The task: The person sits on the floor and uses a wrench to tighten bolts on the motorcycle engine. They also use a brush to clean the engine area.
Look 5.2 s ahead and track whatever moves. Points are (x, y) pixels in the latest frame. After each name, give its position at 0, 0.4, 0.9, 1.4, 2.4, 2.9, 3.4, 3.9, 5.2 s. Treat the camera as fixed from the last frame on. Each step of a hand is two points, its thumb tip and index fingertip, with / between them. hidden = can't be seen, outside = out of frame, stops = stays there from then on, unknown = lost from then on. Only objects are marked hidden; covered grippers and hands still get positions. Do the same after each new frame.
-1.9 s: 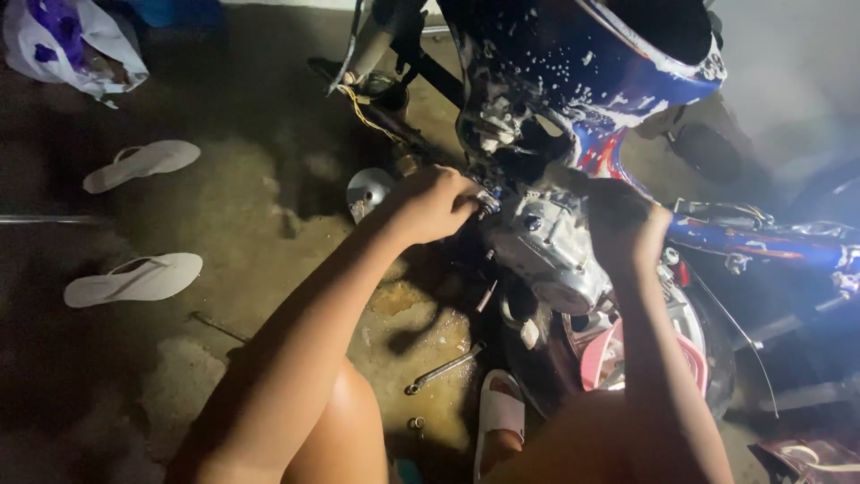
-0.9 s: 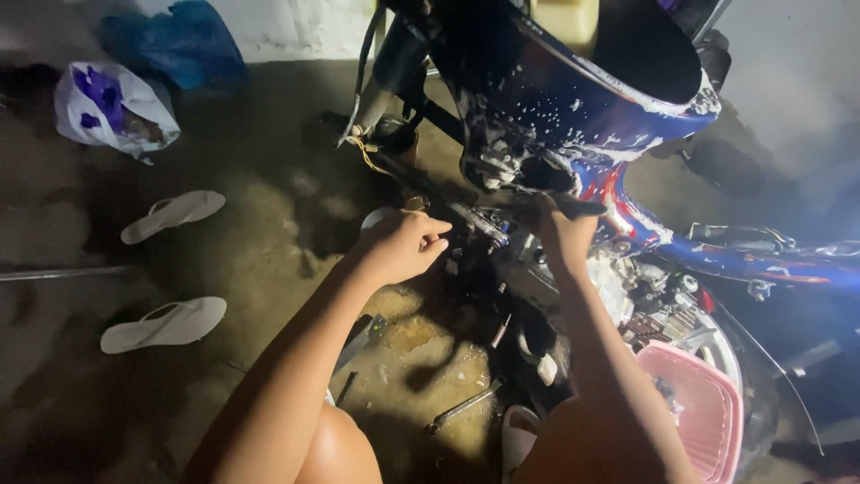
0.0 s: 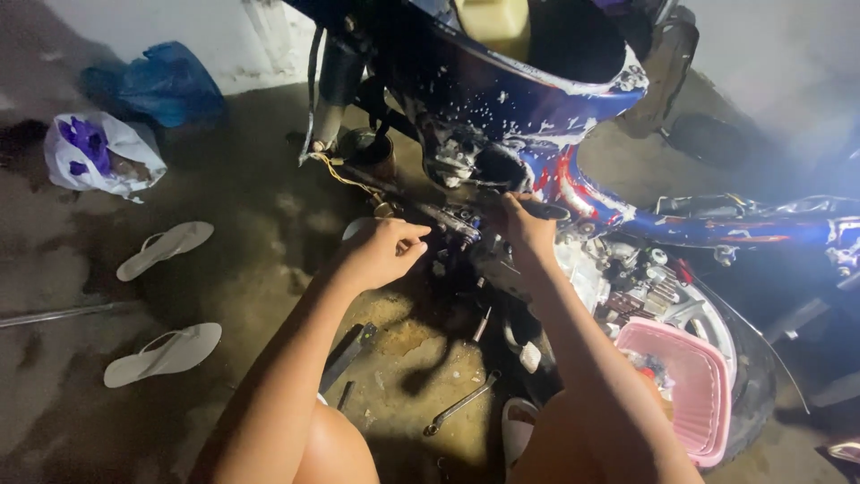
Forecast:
black-handled paintbrush: (513, 203) (540, 186) (545, 185) (543, 184) (535, 185) (506, 195) (444, 195) (506, 234) (633, 277)
left hand: (421, 247)/(430, 233) (415, 250)/(421, 242) (406, 243)/(413, 229) (407, 246)/(412, 240) (409, 244)/(415, 232) (409, 247)/(414, 233) (385, 250)/(394, 236) (417, 249)/(421, 244) (407, 255)/(417, 242)
right hand: (503, 192)/(505, 196) (521, 175)/(526, 177) (525, 166)/(534, 173) (524, 174)/(539, 171) (518, 176)/(520, 177) (494, 198)/(492, 193) (440, 202)/(433, 197) (503, 242)/(496, 238) (641, 292)/(623, 277)

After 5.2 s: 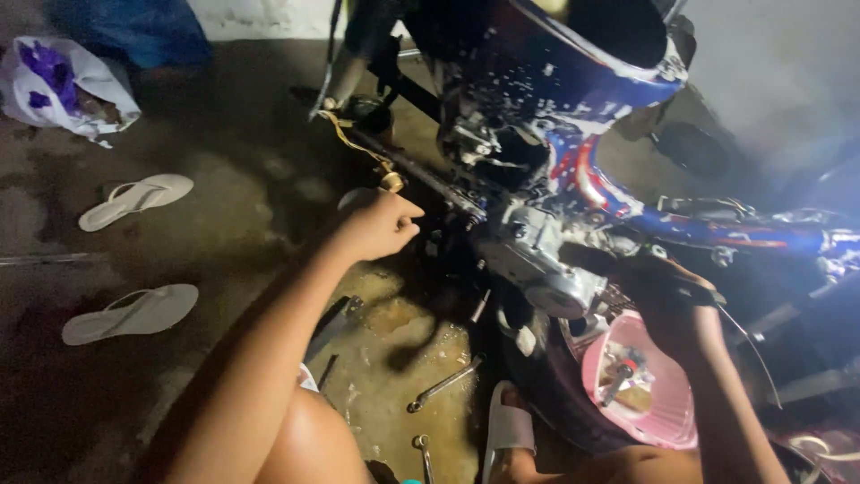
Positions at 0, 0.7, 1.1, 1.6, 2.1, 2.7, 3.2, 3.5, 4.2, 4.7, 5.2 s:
black-handled paintbrush: (629, 270) (453, 176) (464, 194) (499, 204) (716, 295) (630, 356) (696, 334) (685, 235) (603, 201) (576, 202) (551, 222)
left hand: (415, 227)/(425, 215) (389, 230)/(384, 234) (393, 231)/(386, 237) (401, 228)/(406, 224) (453, 235)/(469, 219) (483, 243)/(501, 226) (473, 229)/(486, 218) (463, 226)/(479, 199) (458, 233)/(477, 205) (461, 234)/(475, 217) (446, 233)/(462, 203)
right hand: (636, 285)/(619, 270) (448, 195)/(448, 177) (460, 226)/(460, 195) (508, 237)/(503, 216) (703, 302)/(701, 301) (628, 364)/(623, 360) (691, 348)/(685, 322) (677, 219)/(678, 257) (596, 214)/(590, 206) (569, 210)/(561, 201) (539, 238)/(535, 231)

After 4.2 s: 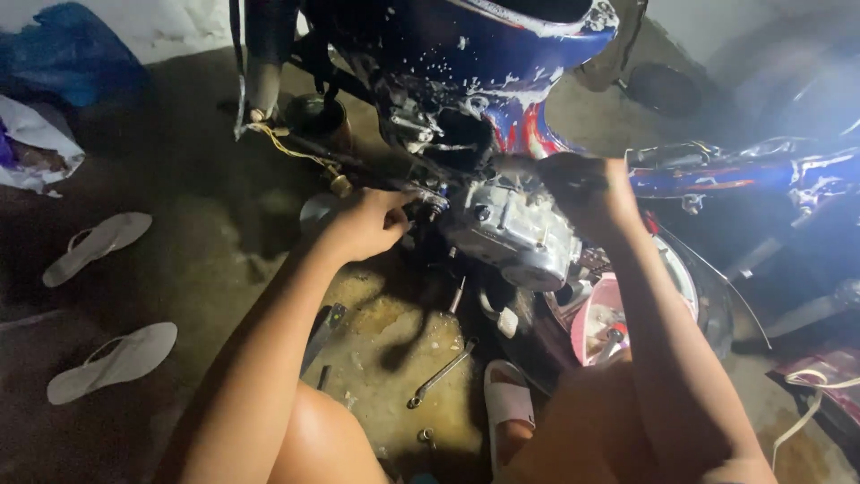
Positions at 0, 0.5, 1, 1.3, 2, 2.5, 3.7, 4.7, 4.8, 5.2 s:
black-handled paintbrush: (551, 168) (524, 174) (508, 196) (498, 197) (458, 176) (455, 182) (460, 171) (486, 180) (503, 184) (528, 190)
left hand: (408, 226)/(425, 192) (412, 227)/(425, 206) (396, 228)/(409, 193) (401, 225)/(416, 189) (355, 226)/(366, 192) (357, 227)/(369, 194) (368, 239)/(379, 208) (365, 237)/(376, 208) (369, 237)/(380, 207) (381, 242)/(390, 209)
right hand: (546, 183)/(538, 176) (518, 183)/(509, 175) (499, 214)/(493, 208) (487, 215)/(480, 203) (458, 184)/(445, 175) (452, 190)/(449, 186) (451, 176)/(453, 173) (471, 186)/(474, 184) (491, 186)/(488, 182) (513, 197)/(508, 190)

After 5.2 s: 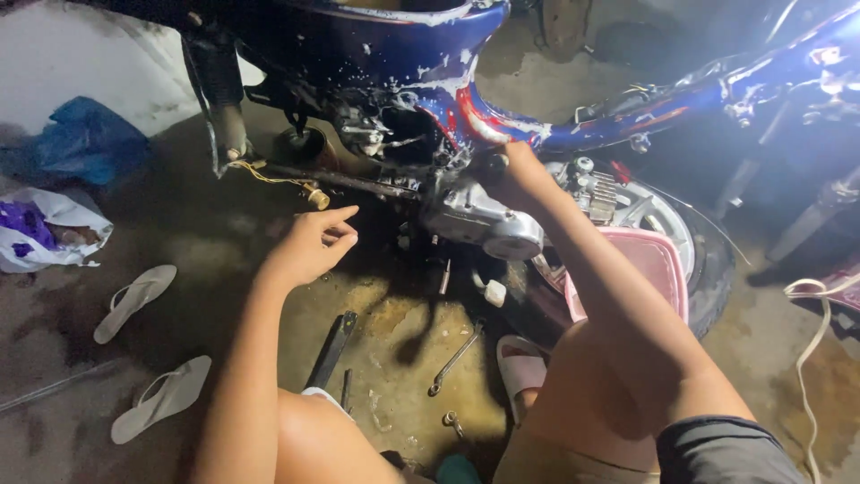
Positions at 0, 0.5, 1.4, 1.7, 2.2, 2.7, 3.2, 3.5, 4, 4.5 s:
black-handled paintbrush: (484, 168) (524, 170) (637, 224) (529, 204) (543, 174) (533, 191) (563, 170) (533, 173) (553, 180) (483, 190)
left hand: (352, 240)/(356, 211) (381, 255)/(392, 226) (417, 210)/(429, 190) (404, 213)/(411, 192) (402, 214)/(408, 192) (421, 203)/(427, 177) stops
right hand: (472, 177)/(466, 172) (521, 169)/(522, 162) (630, 238)/(624, 227) (568, 199)/(548, 198) (561, 185)/(550, 184) (535, 183)/(536, 177) (554, 157)/(559, 163) (525, 192)/(533, 183) (549, 178)/(550, 163) (492, 181)/(492, 181)

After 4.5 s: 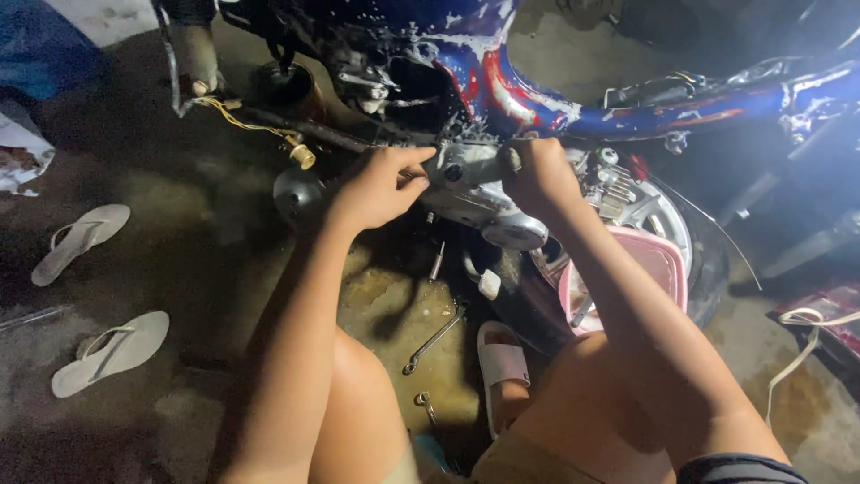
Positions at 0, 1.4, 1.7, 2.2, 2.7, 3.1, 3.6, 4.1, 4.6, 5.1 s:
black-handled paintbrush: (493, 167) (529, 169) (645, 218) (612, 247) (506, 215) (449, 201) (452, 212) (425, 205) (459, 203) (461, 211)
left hand: (425, 179)/(437, 150) (406, 187)/(424, 154) (423, 193)/(441, 164) (437, 189)/(450, 161) (435, 188)/(443, 158) (400, 198)/(409, 166) (363, 207)/(370, 173) (361, 208)/(371, 180) (362, 202)/(374, 173) (350, 198)/(363, 165)
right hand: (505, 158)/(504, 158) (517, 171)/(513, 170) (626, 213)/(637, 217) (607, 250)/(603, 247) (495, 223)/(488, 218) (446, 209)/(437, 199) (445, 208)/(439, 201) (414, 210)/(416, 197) (447, 207)/(450, 206) (462, 223)/(460, 207)

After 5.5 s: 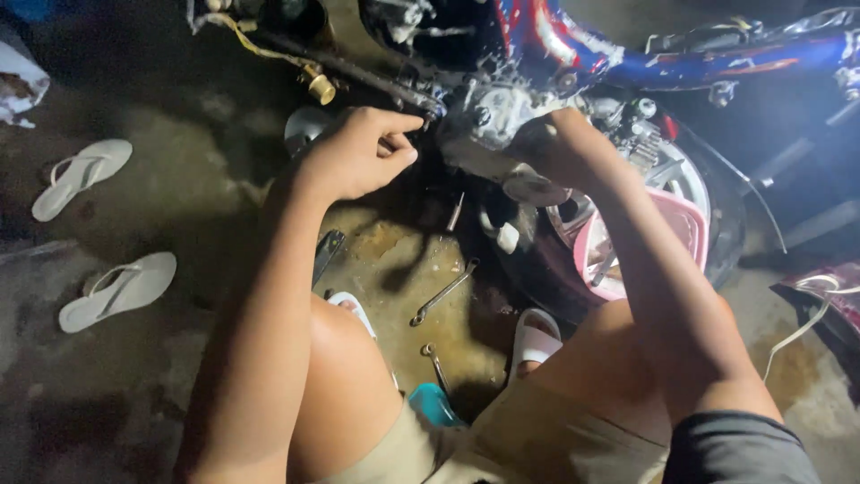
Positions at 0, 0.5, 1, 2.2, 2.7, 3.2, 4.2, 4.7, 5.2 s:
black-handled paintbrush: (511, 152) (568, 150) (518, 142) (472, 156) (679, 172) (635, 237) (573, 217) (581, 212) (633, 227)
left hand: (408, 151)/(424, 119) (395, 143)/(406, 109) (396, 145)/(404, 114) (400, 142)/(409, 109) (444, 145)/(455, 117) (496, 151)/(505, 128) (470, 170)/(474, 139) (490, 160)/(505, 140) (460, 150)/(470, 118)
right hand: (523, 162)/(530, 142) (552, 154)/(548, 152) (494, 156)/(498, 153) (480, 162)/(473, 159) (683, 177)/(675, 175) (630, 239)/(628, 229) (574, 231)/(563, 218) (567, 223)/(574, 216) (624, 231)/(636, 232)

